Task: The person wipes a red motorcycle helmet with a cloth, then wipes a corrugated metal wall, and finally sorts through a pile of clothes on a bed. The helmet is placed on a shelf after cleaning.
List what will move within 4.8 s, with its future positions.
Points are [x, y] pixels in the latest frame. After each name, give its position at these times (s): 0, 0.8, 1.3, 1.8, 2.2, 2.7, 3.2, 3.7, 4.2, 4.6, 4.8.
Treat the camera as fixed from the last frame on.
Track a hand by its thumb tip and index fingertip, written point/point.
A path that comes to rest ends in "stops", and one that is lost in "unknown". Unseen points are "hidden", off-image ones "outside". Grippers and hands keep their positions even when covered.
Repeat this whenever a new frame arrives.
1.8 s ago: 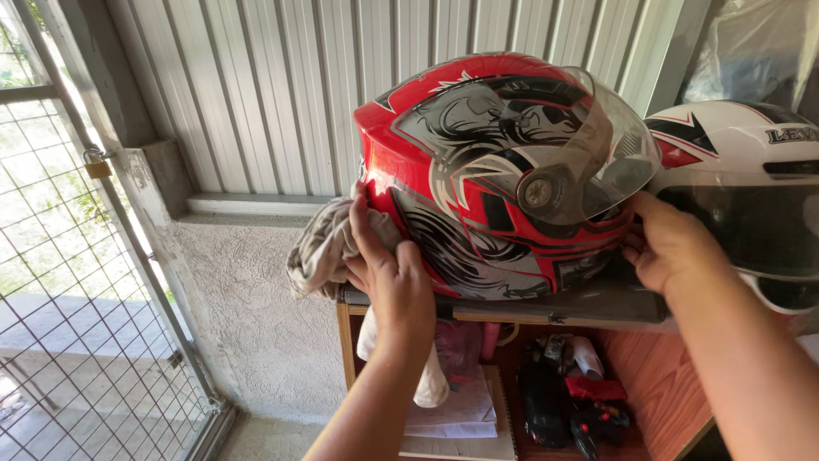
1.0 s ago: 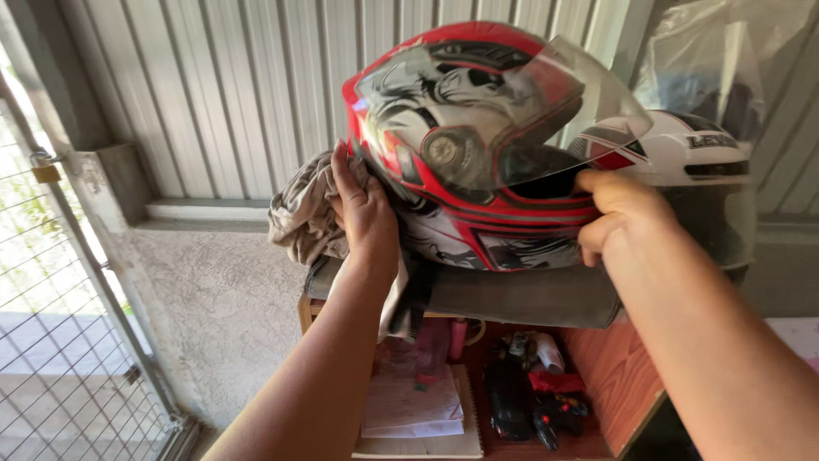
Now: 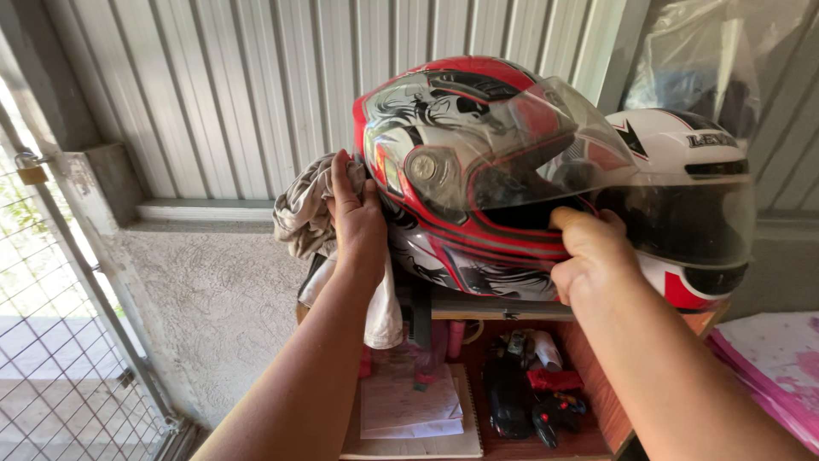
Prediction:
red patterned motorcycle helmet: [484, 177] [467, 172] [460, 156] [451, 159] [471, 153] [471, 153] hidden hidden hidden hidden hidden
dirty white cloth: [314, 218] [334, 250] [332, 251] [366, 286] [286, 324] [174, 300] [151, 276] [190, 273] [258, 213] [271, 253] [282, 206]
left hand: [371, 181]/[341, 147] [398, 231]/[365, 192] [393, 244]/[376, 203] [320, 214]/[312, 198] [187, 218]/[231, 221] [29, 258]/[62, 238] [65, 234]/[81, 219] [178, 190]/[215, 186] [244, 255]/[251, 213] [254, 216]/[270, 218] [252, 191]/[270, 185]
right hand: [556, 208]/[583, 204] [488, 277]/[506, 229] [403, 233]/[433, 200] [395, 218]/[398, 201] [282, 247]/[277, 251] [207, 203]/[206, 202] [184, 188]/[186, 195] [222, 198]/[214, 193] [271, 161]/[266, 162] [300, 181]/[307, 172] [315, 141]/[325, 131]

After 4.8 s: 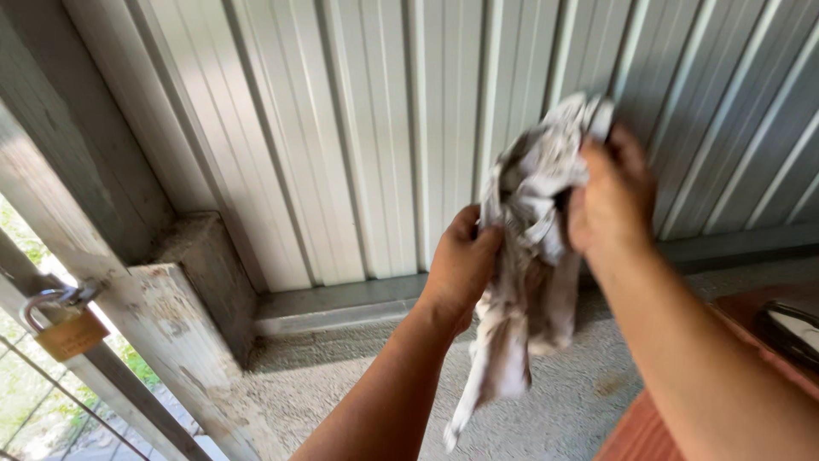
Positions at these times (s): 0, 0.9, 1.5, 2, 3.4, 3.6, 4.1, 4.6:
dirty white cloth: [535, 243] [531, 260] [515, 281] [490, 294] [491, 300] [490, 296] [480, 305] [364, 154]
left hand: [497, 227]/[504, 212] [504, 264]/[518, 244] [477, 264]/[490, 252] [465, 260]/[480, 251] [450, 262]/[463, 251] [450, 262]/[465, 250] [436, 263]/[447, 249] [312, 197]/[308, 170]
right hand: [588, 137]/[596, 120] [546, 179]/[553, 128] [514, 257]/[492, 214] [482, 196]/[486, 190] [494, 193]/[494, 196] [484, 184]/[488, 184] [470, 223]/[468, 222] [290, 29]/outside

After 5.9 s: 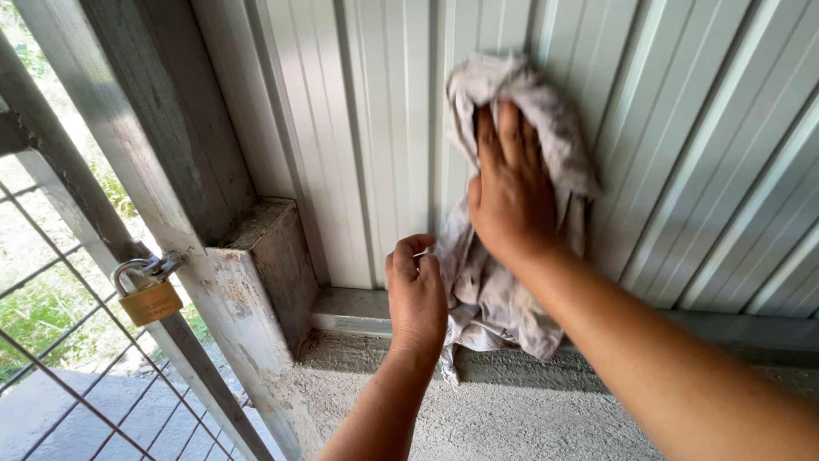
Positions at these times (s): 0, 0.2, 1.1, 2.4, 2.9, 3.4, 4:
dirty white cloth: [518, 218] [507, 259] [439, 254] [492, 301] [652, 351] [535, 365] [660, 363]
left hand: [424, 257]/[428, 242] [423, 259]/[429, 246] [320, 232]/[317, 224] [370, 239]/[379, 237] [431, 259]/[441, 257] [490, 297]/[490, 292] [650, 307]/[634, 290]
right hand: [484, 176]/[488, 115] [492, 258]/[475, 207] [355, 265]/[330, 242] [470, 296]/[441, 279] [675, 328]/[657, 301] [525, 327]/[507, 301] [718, 298]/[669, 287]

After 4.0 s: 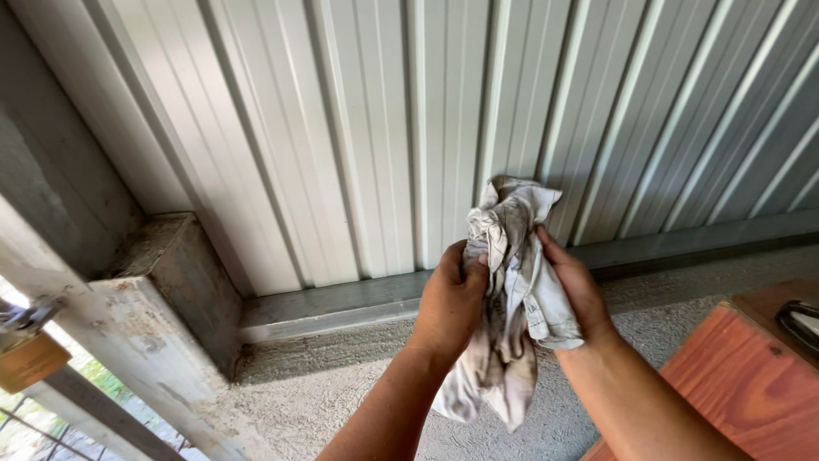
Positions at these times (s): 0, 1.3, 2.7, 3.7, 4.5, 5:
dirty white cloth: [509, 295] [633, 250] [620, 249] [651, 265] [640, 154] [625, 197]
left hand: [487, 250]/[480, 237] [611, 250]/[594, 235] [609, 208]/[628, 194] [614, 251]/[642, 253] [596, 196]/[619, 164] [605, 197]/[623, 167]
right hand: [538, 226]/[504, 227] [728, 179]/[743, 170] [738, 161]/[720, 160] [624, 252]/[636, 246] [708, 10]/[688, 14] [670, 124]/[671, 104]

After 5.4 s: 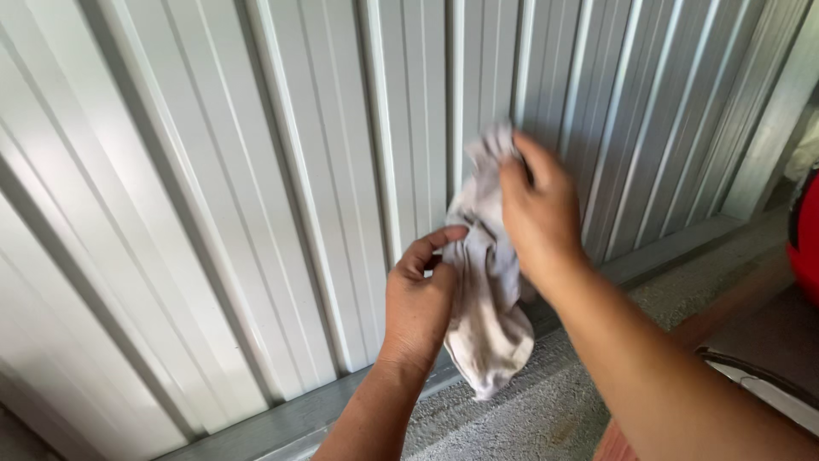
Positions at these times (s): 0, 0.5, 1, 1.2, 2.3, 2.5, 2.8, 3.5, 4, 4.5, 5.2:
dirty white cloth: [486, 269] [503, 258] [585, 151] [621, 181] [542, 330] [480, 420] [548, 347] [582, 301] [635, 277] [698, 172] [670, 209]
left hand: [447, 273]/[462, 239] [453, 279]/[462, 254] [545, 251]/[539, 178] [557, 269]/[554, 212] [527, 280]/[537, 263] [526, 273]/[538, 259] [526, 279]/[542, 270] [572, 278]/[567, 258] [626, 242]/[624, 226] [627, 206]/[631, 212] [617, 207]/[611, 204]
right hand: [505, 168]/[503, 142] [476, 244]/[466, 210] [612, 35]/outside [624, 84]/[679, 67] [530, 291]/[543, 308] [468, 326]/[482, 323] [568, 294]/[581, 292] [639, 241]/[594, 240] [736, 202]/[683, 189] [715, 108]/[695, 127] [698, 123]/[672, 145]

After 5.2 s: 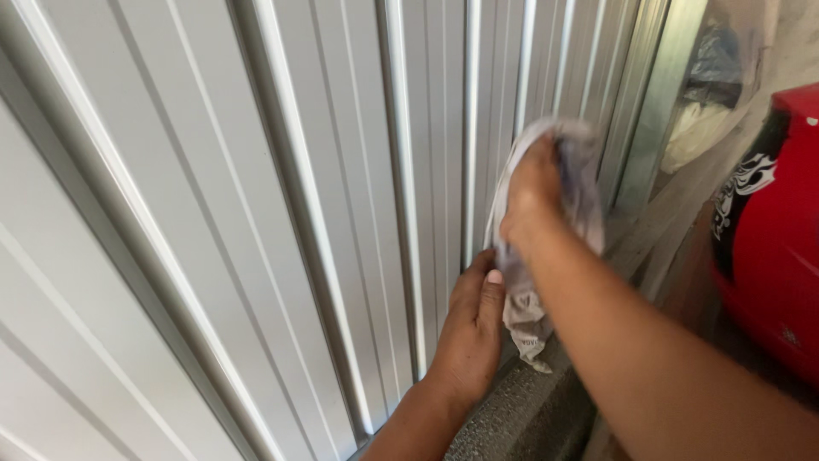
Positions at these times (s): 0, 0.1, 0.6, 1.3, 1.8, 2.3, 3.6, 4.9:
dirty white cloth: [550, 230] [572, 196] [559, 289] [549, 350] [553, 433] [568, 356] [638, 394] [606, 424]
left hand: [495, 266]/[490, 251] [495, 271]/[498, 260] [504, 292]/[509, 285] [521, 319]/[527, 305] [526, 343]/[531, 327] [622, 363]/[540, 290] [675, 392]/[680, 393] [613, 327]/[629, 301]
right hand: [557, 141]/[538, 162] [565, 103]/[555, 117] [590, 209]/[590, 213] [533, 272]/[531, 274] [499, 333]/[491, 342] [586, 289]/[567, 280] [785, 375]/[736, 353] [670, 330]/[646, 320]

